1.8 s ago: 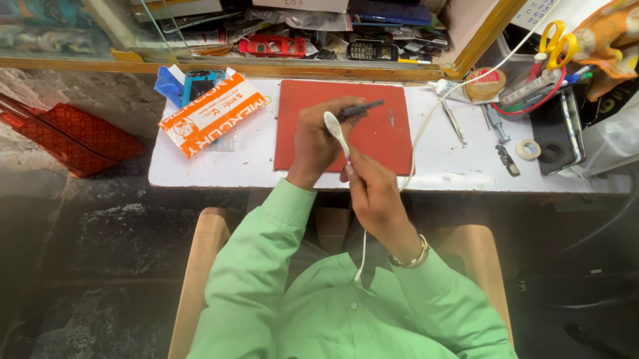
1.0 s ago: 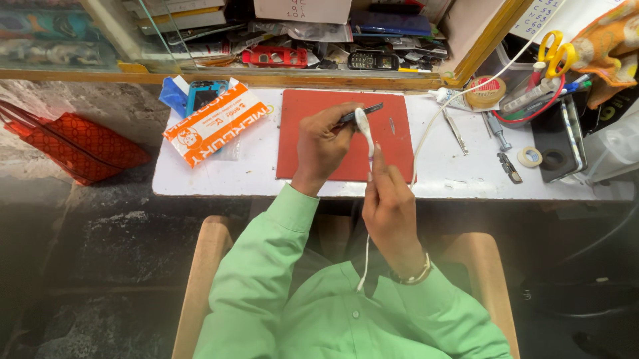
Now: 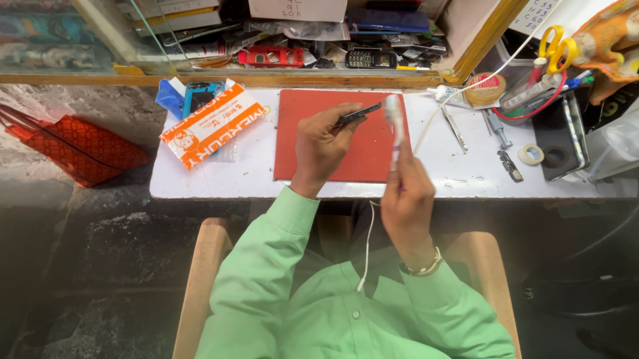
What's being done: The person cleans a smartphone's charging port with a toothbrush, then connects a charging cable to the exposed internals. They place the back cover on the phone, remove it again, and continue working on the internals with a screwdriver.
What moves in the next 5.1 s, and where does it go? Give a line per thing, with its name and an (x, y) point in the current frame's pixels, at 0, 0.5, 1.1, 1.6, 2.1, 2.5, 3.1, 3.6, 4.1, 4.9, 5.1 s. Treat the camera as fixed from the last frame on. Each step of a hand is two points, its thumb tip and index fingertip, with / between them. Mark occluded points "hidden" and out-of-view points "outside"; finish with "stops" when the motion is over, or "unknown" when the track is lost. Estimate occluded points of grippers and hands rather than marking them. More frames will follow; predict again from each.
opened black smartphone: (358, 114) (349, 127) (338, 139) (341, 142) (344, 144) (345, 145) (342, 142) (342, 145) (344, 148) (348, 152) (347, 152)
white and purple toothbrush: (396, 151) (374, 169) (356, 183) (358, 188) (370, 188) (374, 186) (353, 170) (349, 175) (350, 181) (363, 185) (363, 182)
left hand: (358, 120)/(356, 106) (348, 129)/(348, 116) (337, 144)/(339, 131) (337, 148)/(341, 134) (340, 151)/(345, 137) (344, 150)/(344, 138) (344, 147)/(341, 136) (342, 150)/(340, 137) (344, 152)/(342, 138) (348, 155)/(347, 145) (346, 156)/(345, 144)
right hand: (392, 170)/(398, 141) (372, 183)/(374, 158) (358, 200)/(359, 170) (364, 202)/(364, 175) (369, 204)/(369, 179) (374, 196)/(375, 172) (349, 182)/(359, 158) (349, 189)/(355, 164) (351, 193)/(357, 168) (363, 197)/(368, 172) (362, 198)/(367, 170)

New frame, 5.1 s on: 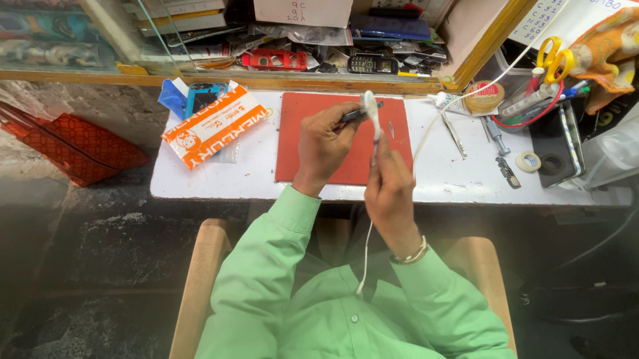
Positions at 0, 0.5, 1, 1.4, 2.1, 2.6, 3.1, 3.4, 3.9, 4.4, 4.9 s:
opened black smartphone: (360, 113) (359, 114) (360, 119) (359, 119) (360, 124) (358, 129) stops
white and purple toothbrush: (376, 145) (370, 152) (376, 154) (374, 157) (386, 172) (378, 178) (375, 180) (379, 181) (377, 183) (383, 178) (372, 179)
left hand: (359, 118)/(359, 103) (356, 120)/(357, 105) (357, 125)/(357, 111) (357, 125)/(359, 111) (359, 129)/(358, 116) (355, 135)/(359, 120) (353, 136)/(357, 121) (357, 137)/(361, 122) (356, 138)/(361, 123) (359, 135)/(359, 121) (353, 138)/(358, 123)
right hand: (375, 163)/(381, 131) (373, 167)/(377, 137) (372, 173)/(377, 142) (372, 173)/(377, 144) (387, 183)/(389, 158) (382, 189)/(383, 161) (376, 190)/(377, 164) (379, 194)/(381, 166) (382, 197)/(382, 169) (383, 190)/(386, 165) (375, 191)/(379, 163)

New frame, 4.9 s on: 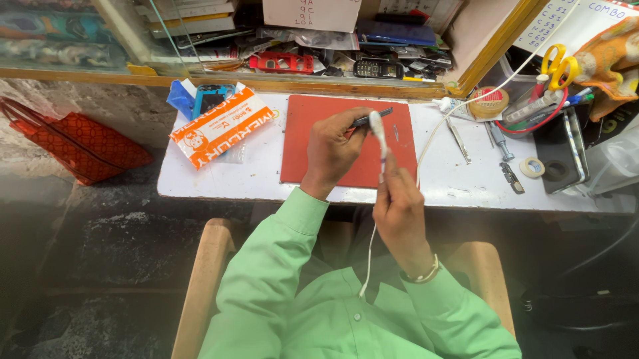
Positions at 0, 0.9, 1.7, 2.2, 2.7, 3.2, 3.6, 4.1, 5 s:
opened black smartphone: (370, 119) (376, 122) (373, 120) (381, 123) (385, 119) (381, 120) (382, 128) (372, 171) (387, 177)
white and purple toothbrush: (383, 165) (395, 166) (385, 171) (424, 167) (460, 164) (493, 160) (493, 160) (487, 161) (487, 161)
left hand: (365, 125)/(370, 110) (370, 127)/(374, 112) (368, 129)/(372, 112) (382, 126)/(382, 113) (389, 123)/(388, 111) (385, 122)/(384, 110) (386, 133)/(384, 119) (330, 146)/(329, 137) (374, 193)/(373, 183)
right hand: (386, 177)/(390, 149) (398, 182)/(399, 157) (394, 181)/(391, 159) unknown

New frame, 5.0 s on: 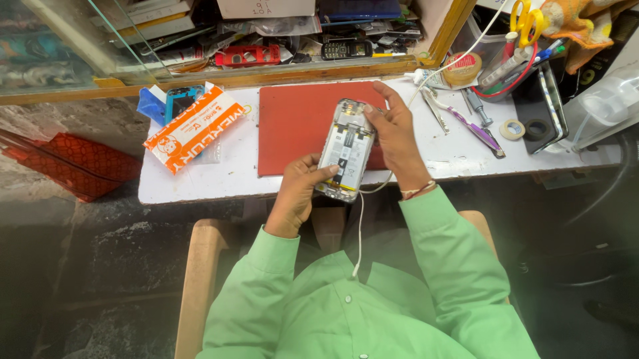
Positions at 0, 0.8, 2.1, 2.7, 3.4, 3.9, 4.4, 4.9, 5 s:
opened black smartphone: (346, 151) (332, 148) (328, 149) (324, 144) (321, 130) (312, 132) (315, 133) (318, 135) (323, 136)
white charging cable: (389, 177) (389, 177) (389, 177) (373, 170) (348, 159) (338, 161) (337, 152) (346, 166) (348, 170)
left hand: (334, 166)/(333, 158) (315, 160)/(325, 156) (335, 164)/(336, 150) (331, 162)/(332, 152) (329, 145)/(331, 132) (323, 148)/(325, 137) (326, 148)/(328, 136) (328, 151)/(330, 141) (333, 155)/(336, 145)
right hand: (367, 109)/(373, 86) (330, 123)/(342, 100) (357, 236)/(358, 229) (353, 264)/(348, 251) (378, 162)/(373, 152) (371, 162)/(359, 160) (317, 175)/(320, 163) (367, 173)/(362, 159) (380, 172)/(370, 159)

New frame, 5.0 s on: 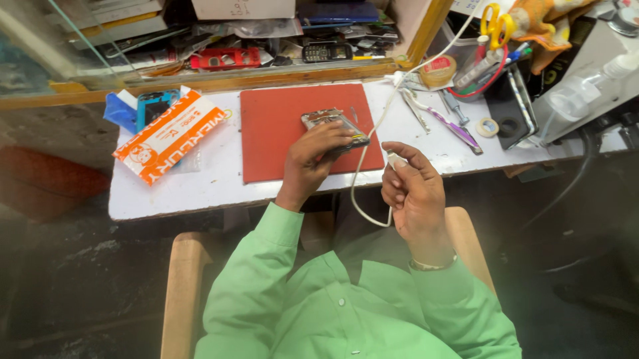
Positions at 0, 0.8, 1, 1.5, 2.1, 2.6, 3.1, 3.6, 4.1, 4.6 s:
opened black smartphone: (334, 130) (339, 120) (342, 120) (327, 124) (321, 125) (320, 125) (316, 126) (330, 131) (340, 126) (345, 108)
white charging cable: (359, 165) (370, 164) (371, 164) (356, 160) (344, 167) (343, 167) (338, 171) (361, 183) (361, 183) (371, 188)
left hand: (345, 149)/(349, 138) (345, 133)/(349, 120) (344, 128)/(347, 113) (340, 138)/(342, 122) (333, 143)/(337, 130) (335, 143)/(338, 131) (334, 147)/(335, 139) (341, 154)/(345, 145) (355, 159)/(359, 144) (343, 152)/(326, 105)
right hand: (400, 163)/(388, 150) (417, 170)/(413, 170) (406, 174)/(392, 150) (365, 151)/(370, 135) (349, 146)/(350, 136) (349, 147)/(350, 140) (337, 150)/(339, 148) (390, 134)/(383, 137) (366, 128)/(353, 131) (368, 123)/(356, 108)

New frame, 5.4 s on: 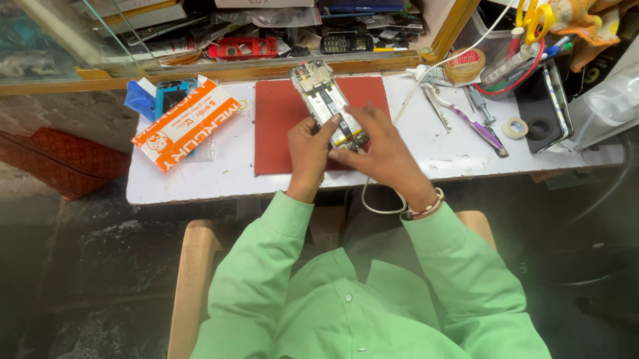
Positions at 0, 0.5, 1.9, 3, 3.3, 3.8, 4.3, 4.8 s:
opened black smartphone: (329, 107) (344, 87) (348, 95) (359, 102) (359, 99) (361, 93) (349, 92) (360, 96)
white charging cable: (363, 195) (356, 196) (355, 219) (364, 236) (363, 238) (365, 227) (351, 223) (357, 222)
left hand: (335, 118)/(339, 117) (339, 110)/(333, 99) (346, 126)/(339, 98) (350, 125)/(350, 92) (354, 119)/(348, 81) (357, 111)/(346, 81) (343, 115)/(340, 81) (349, 124)/(345, 91)
right hand: (339, 154)/(350, 110) (376, 125)/(357, 106) (374, 136)/(358, 117) (391, 136)/(369, 114) (389, 137)/(369, 121) (392, 131)/(366, 115) (379, 131)/(353, 107) (395, 127)/(364, 115)

